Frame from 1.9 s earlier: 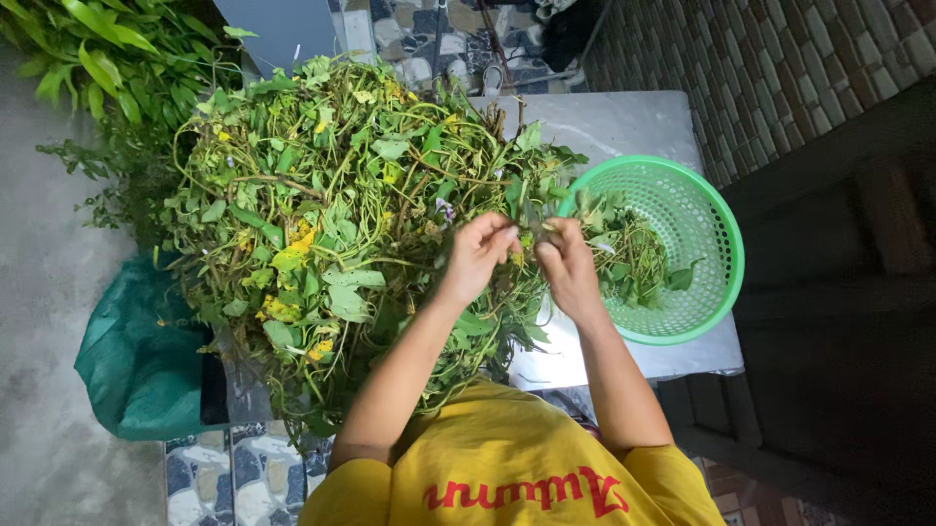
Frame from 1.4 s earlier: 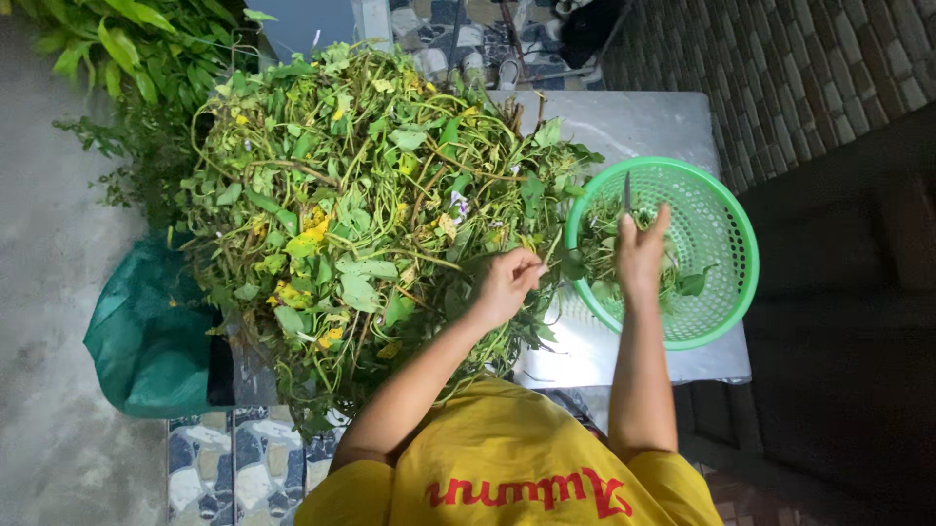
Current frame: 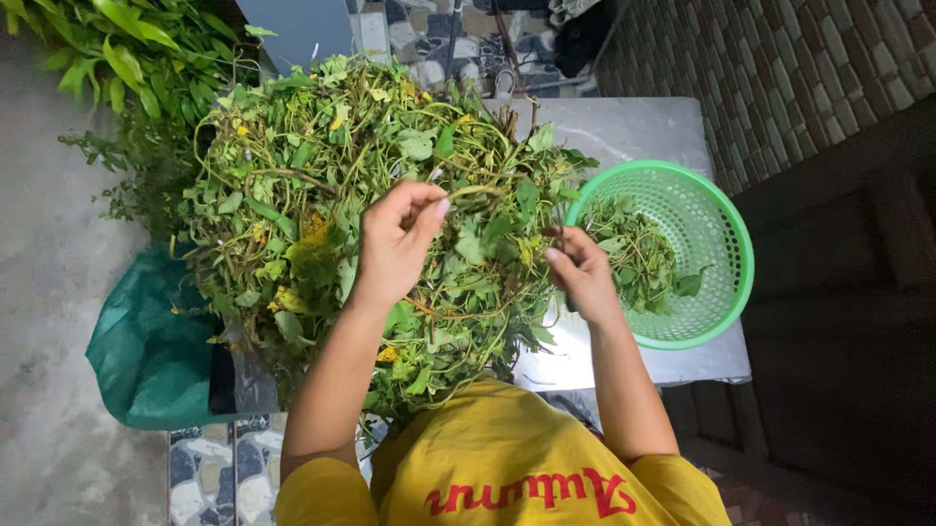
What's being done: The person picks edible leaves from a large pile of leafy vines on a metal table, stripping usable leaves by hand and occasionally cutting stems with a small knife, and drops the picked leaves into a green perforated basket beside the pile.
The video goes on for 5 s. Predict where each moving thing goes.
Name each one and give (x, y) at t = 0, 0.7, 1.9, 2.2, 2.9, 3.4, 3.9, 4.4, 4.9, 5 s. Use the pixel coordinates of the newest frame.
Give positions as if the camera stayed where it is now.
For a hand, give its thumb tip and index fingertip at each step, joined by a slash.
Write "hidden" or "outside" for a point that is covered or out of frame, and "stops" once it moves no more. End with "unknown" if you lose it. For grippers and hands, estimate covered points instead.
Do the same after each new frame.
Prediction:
small black-handled knife: (560, 234) (469, 262) (585, 246) (513, 254) (612, 253) (554, 290) (659, 267) (579, 279) (495, 247) (481, 237)
thin green vine stem: (471, 191) (394, 171) (498, 225) (490, 247) (484, 238) (523, 274) hidden hidden hidden hidden
long yellow-brown vine stem: hidden hidden hidden hidden hidden hidden hidden (400, 211) (455, 287) (466, 277)
left hand: (442, 206)/(440, 203) (358, 192)/(360, 190) (467, 243)/(465, 239) (481, 252)/(476, 246) (474, 248)/(475, 245) (498, 278)/(498, 270) (424, 240)/(407, 254) (379, 222)/(375, 232) (444, 304)/(446, 303) (469, 307)/(465, 308)
right hand: (549, 254)/(546, 234) (475, 260)/(470, 254) (611, 228)/(593, 204) (523, 269)/(518, 238) (607, 239)/(631, 210) (562, 296)/(546, 281) (674, 246)/(654, 243) (573, 262)/(562, 235) (481, 250)/(468, 262) (468, 230)/(455, 246)

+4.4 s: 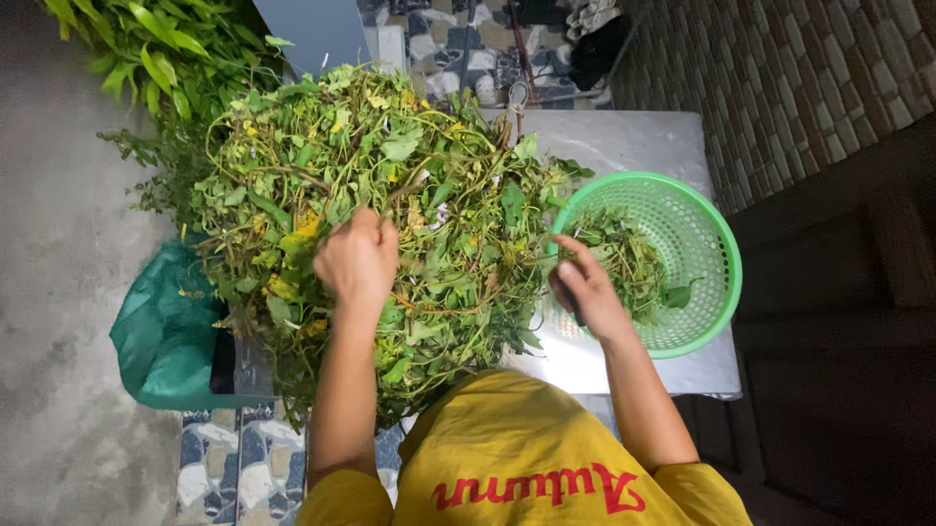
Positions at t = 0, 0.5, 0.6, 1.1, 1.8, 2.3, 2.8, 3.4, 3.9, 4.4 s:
small black-handled knife: (567, 285) (489, 251) (476, 240) (595, 215) (495, 298) (547, 235) (516, 223) (584, 198) (575, 251) (555, 232)
long yellow-brown vine stem: (398, 212) (448, 287) (458, 278) (508, 260) (470, 247) (389, 240) (384, 226) (516, 215) (482, 253) (496, 302)
left hand: (378, 221)/(374, 230) (434, 301)/(436, 301) (457, 306)/(453, 306) (485, 282)/(478, 276) (491, 161)/(500, 140) (408, 157)/(429, 138) (392, 145)/(407, 134) (480, 225)/(482, 228) (476, 220)/(479, 224) (489, 260)/(505, 253)
right hand: (561, 267)/(553, 241) (475, 252)/(463, 263) (464, 233)/(451, 248) (551, 230)/(556, 226) (478, 307)/(488, 305) (562, 226)/(528, 200) (539, 198)/(486, 224) (579, 206)/(582, 199) (580, 239)/(592, 211) (553, 250)/(565, 232)

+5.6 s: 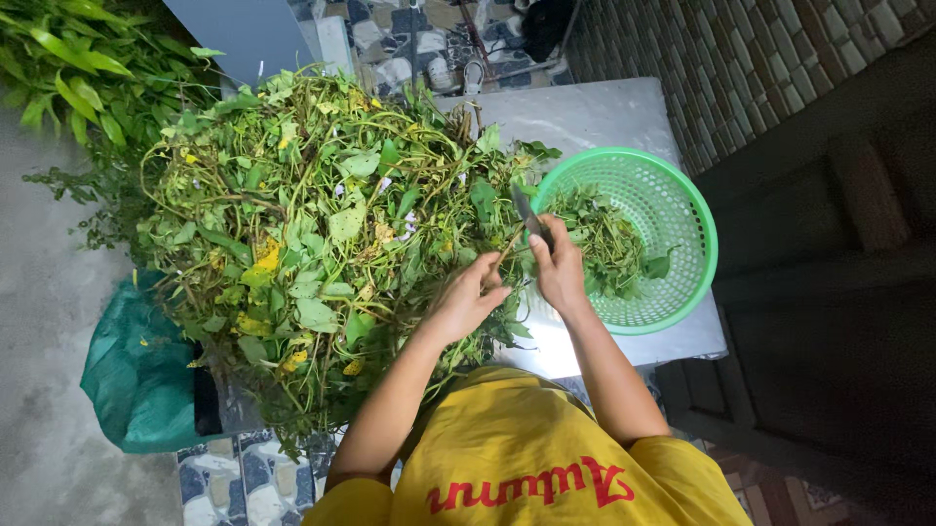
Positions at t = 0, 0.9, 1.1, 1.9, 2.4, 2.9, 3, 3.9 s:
small black-handled knife: (532, 222) (616, 231) (614, 226) (551, 220) (562, 229) (497, 270) (498, 262) (527, 261)
long yellow-brown vine stem: (506, 248) (542, 264) (498, 246) (521, 248) (540, 256) (490, 261) (490, 260) (501, 256)
left hand: (502, 292)/(494, 259) (498, 275)/(497, 274) (474, 254)/(470, 247) (499, 275)/(497, 270) (516, 281)/(519, 279) (487, 270)/(495, 270) (483, 259)/(489, 273) (489, 268)/(493, 267)
right hand: (533, 240)/(539, 222) (627, 209)/(616, 216) (620, 221)/(633, 200) (551, 229)/(549, 214) (583, 205)/(575, 208) (507, 288)/(502, 248) (507, 276)/(505, 245) (526, 269)/(536, 224)

